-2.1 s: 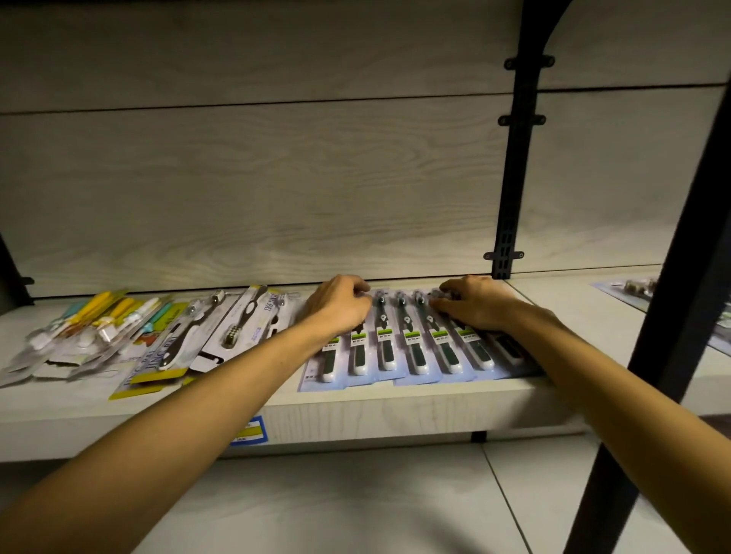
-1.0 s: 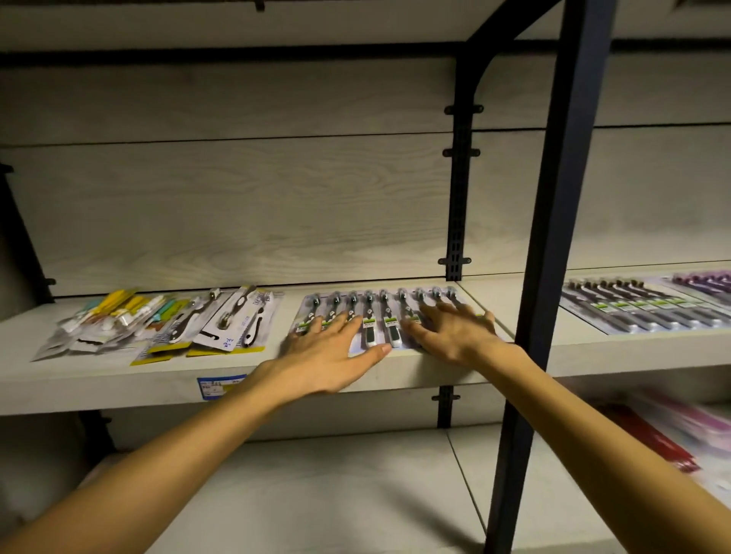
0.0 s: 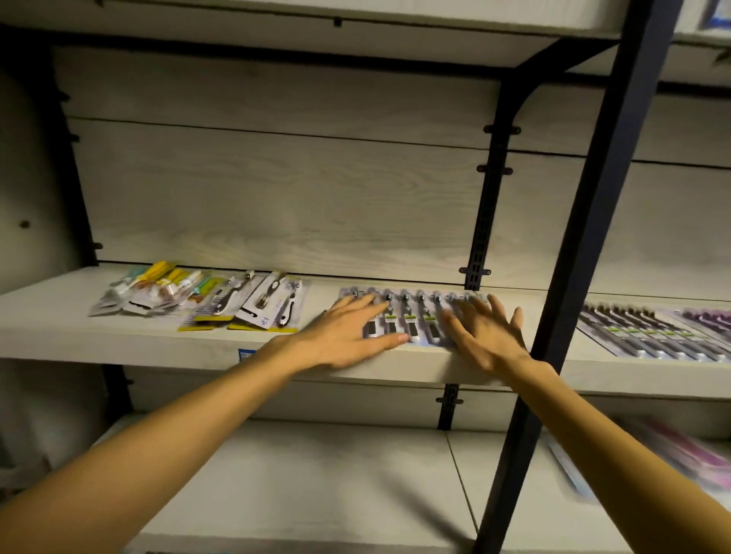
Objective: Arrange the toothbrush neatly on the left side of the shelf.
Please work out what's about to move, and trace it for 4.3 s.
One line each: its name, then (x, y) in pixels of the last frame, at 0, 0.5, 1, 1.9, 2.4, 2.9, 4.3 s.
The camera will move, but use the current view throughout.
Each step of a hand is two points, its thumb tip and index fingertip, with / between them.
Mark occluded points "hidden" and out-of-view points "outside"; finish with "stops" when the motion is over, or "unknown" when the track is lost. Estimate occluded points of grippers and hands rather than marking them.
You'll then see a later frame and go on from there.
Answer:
brown JING PAI toothbrush pack: (226, 296) (226, 296) (230, 306) (227, 288) (219, 285) (231, 301) (301, 308)
brown JING PAI toothbrush pack: (265, 298) (265, 298) (255, 288) (251, 267) (276, 280) (295, 298) (311, 308)
left hand: (403, 335)/(388, 298) (249, 270)/(246, 269) (254, 271)/(250, 272) (244, 249)/(240, 248) (249, 246)/(247, 242) (260, 263)/(257, 258) (293, 282)/(298, 274)
right hand: (444, 314)/(452, 301) (292, 275)/(300, 264) (258, 275)/(278, 276) (267, 269)/(285, 286) (322, 263)/(314, 265) (316, 282)/(332, 287) (299, 277)/(308, 282)

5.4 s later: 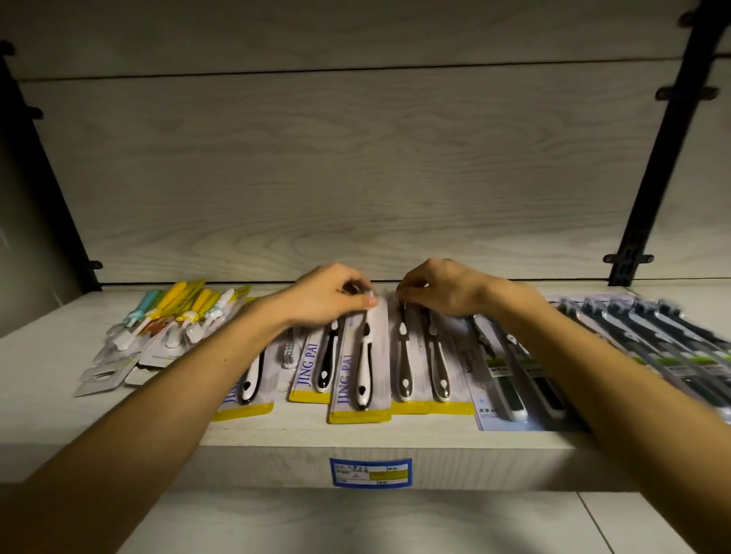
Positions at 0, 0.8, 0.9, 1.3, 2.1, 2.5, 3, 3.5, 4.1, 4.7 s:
black JING PAI toothbrush pack: (323, 354) (321, 346) (319, 343) (313, 331) (283, 374) stops
white and black JING PAI toothbrush pack: (251, 375) (251, 375) (251, 375) (251, 375) (251, 375) (240, 361) (258, 367) (244, 362) (243, 364) (246, 355)
white and black JING PAI toothbrush pack: (288, 352) (288, 352) (288, 352) (288, 352) (288, 352) (288, 352) (288, 352) (288, 352) (275, 344) (293, 318)
left hand: (375, 300)/(375, 292) (333, 294)/(339, 285) (329, 291)/(335, 278) (329, 267)/(336, 254) (351, 284)/(347, 261) (312, 299)/(286, 304) (319, 303)/(304, 294) (296, 304)/(305, 286) (282, 312)/(280, 300) (268, 292)/(269, 292)
right hand: (397, 290)/(400, 296) (367, 305)/(376, 300) (367, 305)/(375, 298) (371, 303)/(374, 293) (356, 288)/(364, 285) (330, 305)/(342, 305) (328, 305)/(341, 299) (331, 308)/(341, 298) (253, 368)/(278, 346) (303, 310)/(308, 313)

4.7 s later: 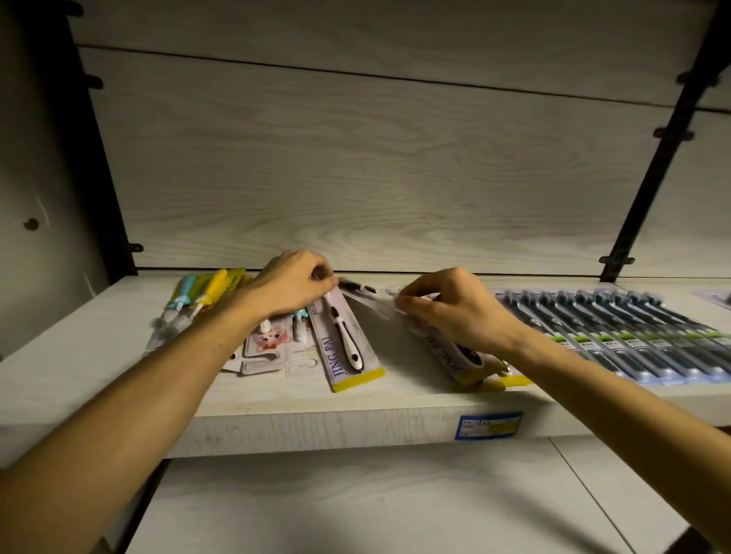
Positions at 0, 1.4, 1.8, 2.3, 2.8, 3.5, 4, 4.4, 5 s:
white and black JING PAI toothbrush pack: (345, 337) (326, 317) (343, 331) (360, 337) (362, 351) (359, 341) stops
white and black JING PAI toothbrush pack: (383, 304) (394, 321) (392, 338) (392, 338) (394, 347) (398, 332) stops
teal children's toothbrush pack: (300, 331) (300, 331) (300, 331) (300, 331) (300, 331) (300, 331) (290, 314) (282, 313) (287, 284)
left hand: (339, 280)/(334, 280) (345, 255)/(340, 241) (356, 279)/(351, 268) (374, 279)/(363, 273) (410, 307)/(400, 288) (446, 362)/(424, 316) (266, 337)/(275, 301) (239, 323)/(251, 292) (169, 275)/(180, 282)
right hand: (403, 296)/(399, 300) (380, 257)/(379, 253) (410, 278)/(408, 271) (434, 284)/(431, 274) (437, 300)/(433, 284) (441, 318)/(446, 295) (293, 328)/(314, 336) (290, 303)/(303, 316) (312, 288)/(317, 282)

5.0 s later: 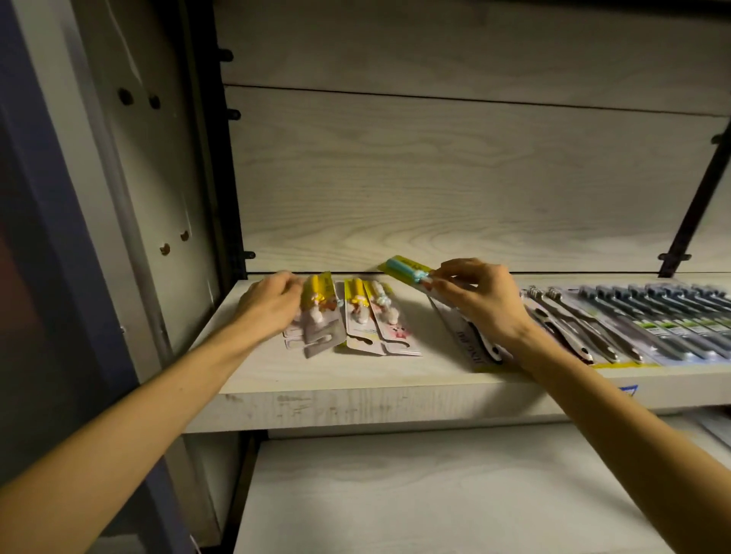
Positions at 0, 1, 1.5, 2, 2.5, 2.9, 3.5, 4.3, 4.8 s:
teal children's toothbrush pack: (420, 280) (424, 290) (454, 270) (472, 301) (455, 299) (424, 310) (408, 301) (425, 313) (431, 322)
teal children's toothbrush pack: hidden (274, 271) (418, 284) (435, 327) (434, 330) (434, 330) (434, 330) (364, 291) (368, 289)
left hand: (300, 277)/(303, 283) (271, 270)/(265, 262) (415, 280)/(413, 273) (435, 280)/(422, 285) (383, 302)/(363, 315) (360, 303)/(343, 320) (350, 305)/(343, 272) (377, 285)/(360, 293) (391, 281)/(368, 269)
right hand: (434, 284)/(434, 280) (436, 290)/(435, 281) (460, 273)/(463, 263) (470, 304)/(468, 296) (461, 294)/(460, 280) (406, 332)/(427, 306) (423, 313)/(425, 282) (419, 320)/(441, 324) (474, 286)/(464, 282)

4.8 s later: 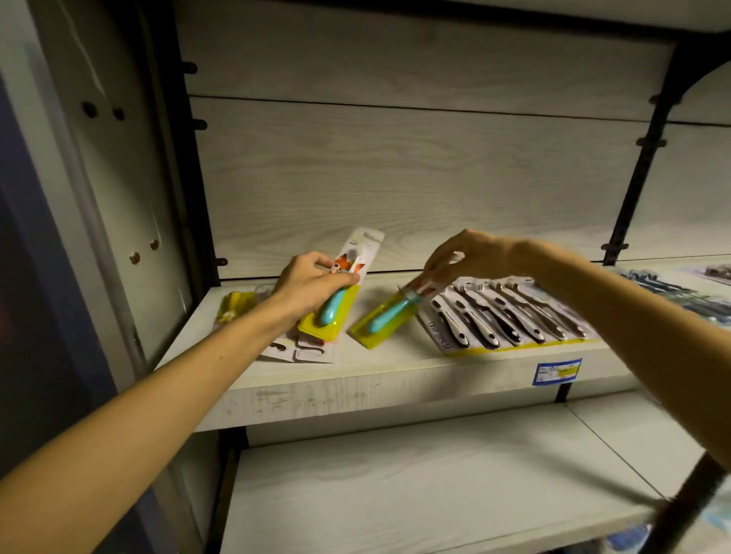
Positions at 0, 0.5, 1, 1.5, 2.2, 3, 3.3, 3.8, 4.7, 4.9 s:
teal children's toothbrush pack: (397, 312) (414, 309) (410, 311) (401, 320) (400, 329) stops
teal children's toothbrush pack: (340, 288) (369, 303) (370, 312) (373, 326) stops
white children's toothbrush pack: (312, 346) (312, 346) (312, 346) (312, 346) (312, 346) (316, 310) (330, 279) (336, 274) (331, 283) (347, 282)
white children's toothbrush pack: (313, 301) (313, 301) (313, 301) (313, 301) (313, 301) (313, 301) (313, 301) (313, 301) (313, 301) (289, 327)
yellow children's toothbrush pack: (280, 343) (280, 343) (280, 343) (280, 343) (280, 343) (284, 315) (285, 304) (281, 281) (265, 327) (262, 331)
left hand: (361, 278)/(340, 269) (383, 287)/(358, 269) (382, 294)/(358, 277) (395, 313)/(382, 298) (347, 289)/(339, 278) (304, 313)/(285, 306) (286, 298)/(276, 299) (283, 280)/(271, 277) (293, 288)/(280, 286) (311, 293)/(287, 303)
right hand: (438, 279)/(429, 276) (410, 282)/(427, 272) (386, 274)/(389, 278) (413, 291)/(402, 280) (411, 286)/(412, 270) (325, 313)/(343, 314) (349, 271)/(358, 293) (354, 275)/(358, 287) (340, 281)/(352, 295) (378, 275)/(376, 277)

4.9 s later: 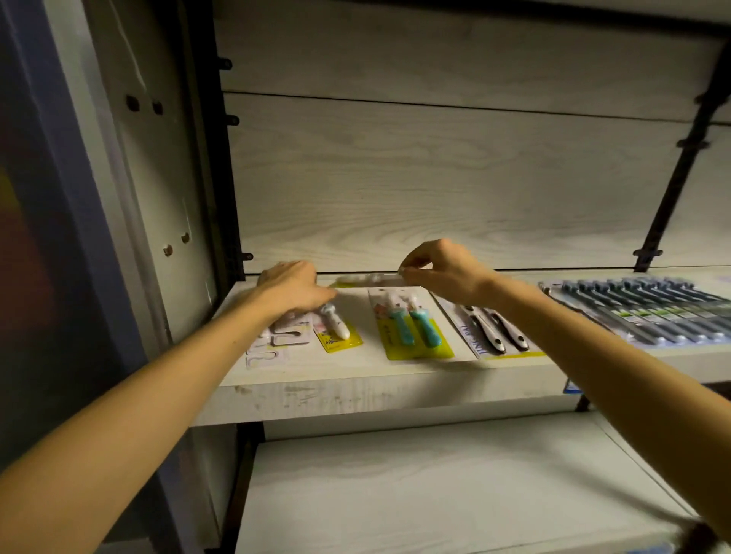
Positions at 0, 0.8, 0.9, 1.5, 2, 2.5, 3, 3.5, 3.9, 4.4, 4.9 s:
white children's toothbrush pack: (377, 280) (372, 287) (371, 301) (370, 325) (377, 327) (392, 330) stops
white children's toothbrush pack: (333, 323) (326, 317) (328, 316) (339, 323) (344, 329) (364, 331) stops
yellow children's toothbrush pack: (291, 326) (291, 326) (291, 326) (291, 326) (291, 326) (291, 326) (293, 308) (292, 303) (300, 308) (317, 283) (356, 296)
left hand: (338, 290)/(313, 299) (332, 276)/(333, 271) (332, 273)/(333, 269) (349, 288)/(350, 286) (380, 291)/(374, 291) (379, 273)/(373, 278) (319, 302)/(290, 306) (298, 291)/(282, 306) (314, 298)/(280, 313) (316, 272)/(289, 284) (330, 260)/(317, 251)
right hand: (407, 274)/(404, 276) (395, 262)/(374, 256) (387, 276)/(362, 273) (384, 281)/(376, 277) (395, 288)/(389, 296) (394, 266)/(405, 298) (349, 291)/(351, 296) (380, 282)/(372, 286) (399, 279)/(391, 283) (401, 268)/(395, 266) (376, 287)/(383, 278)

